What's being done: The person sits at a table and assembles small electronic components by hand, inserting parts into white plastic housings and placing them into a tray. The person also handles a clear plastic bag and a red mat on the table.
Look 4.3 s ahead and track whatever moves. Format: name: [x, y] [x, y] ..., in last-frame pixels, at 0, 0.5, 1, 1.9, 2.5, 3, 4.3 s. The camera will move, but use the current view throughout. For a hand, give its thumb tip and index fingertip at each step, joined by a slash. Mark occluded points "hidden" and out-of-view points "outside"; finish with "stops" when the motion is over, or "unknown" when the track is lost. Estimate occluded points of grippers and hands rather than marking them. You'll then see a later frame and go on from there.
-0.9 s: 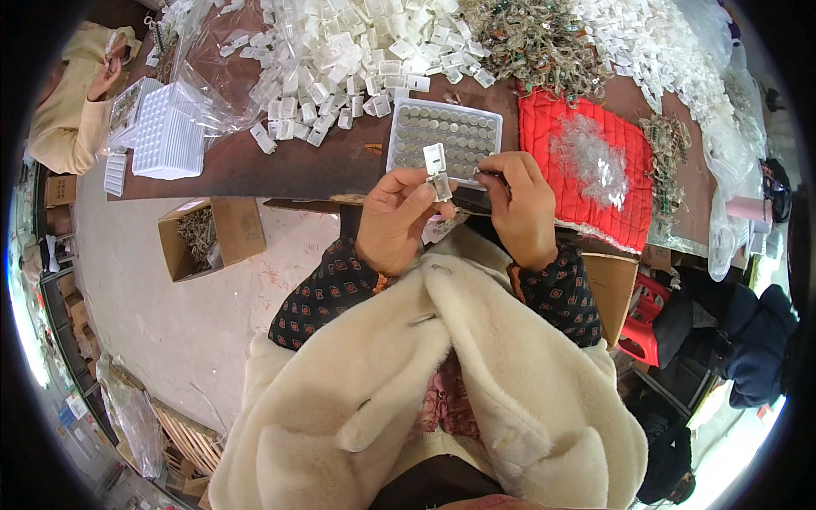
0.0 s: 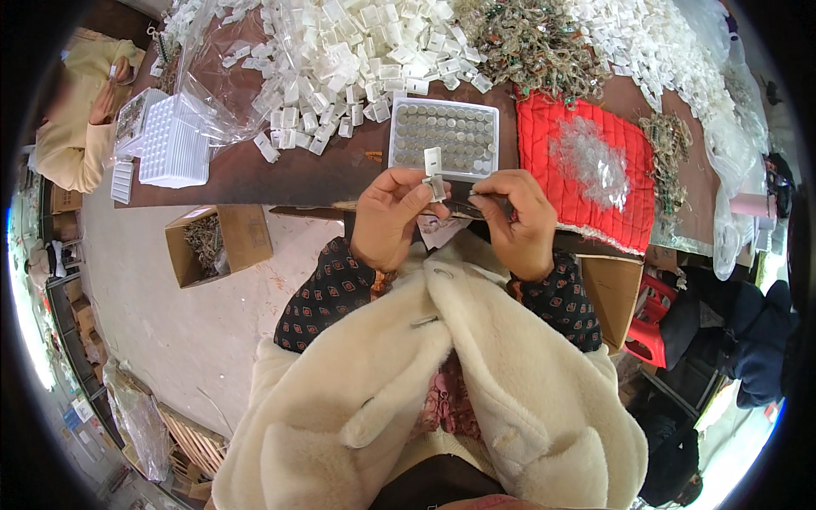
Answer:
white hinged plastic housing with LED wire: [435, 177] [458, 169] [461, 182] [458, 192] [440, 179] stops
silver button cell battery: [472, 193] [457, 181] [461, 191] hidden hidden hidden hidden
silver button cell battery: hidden hidden hidden hidden [466, 162] [466, 159] [443, 196]
left hand: [422, 187]/[427, 175] [441, 186]/[448, 169] [445, 196]/[453, 180] [442, 203]/[451, 192] [422, 191]/[432, 180] stops
right hand: [480, 196]/[483, 186] [478, 193]/[474, 174] [478, 198]/[477, 185] [479, 203]/[474, 180] [485, 170]/[475, 155] [487, 169]/[477, 153] [465, 194]/[463, 161]

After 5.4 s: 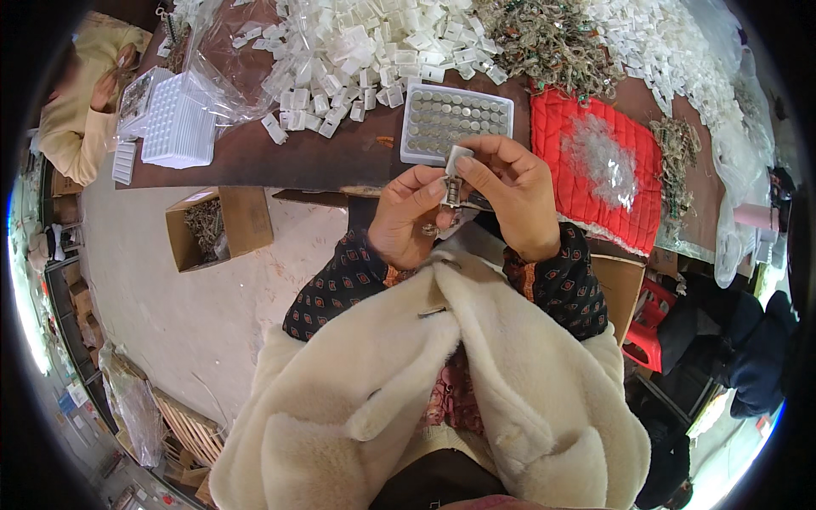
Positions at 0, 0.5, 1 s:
right hand: [463, 166]/[460, 146] [459, 199]/[456, 181] [465, 213]/[465, 192]

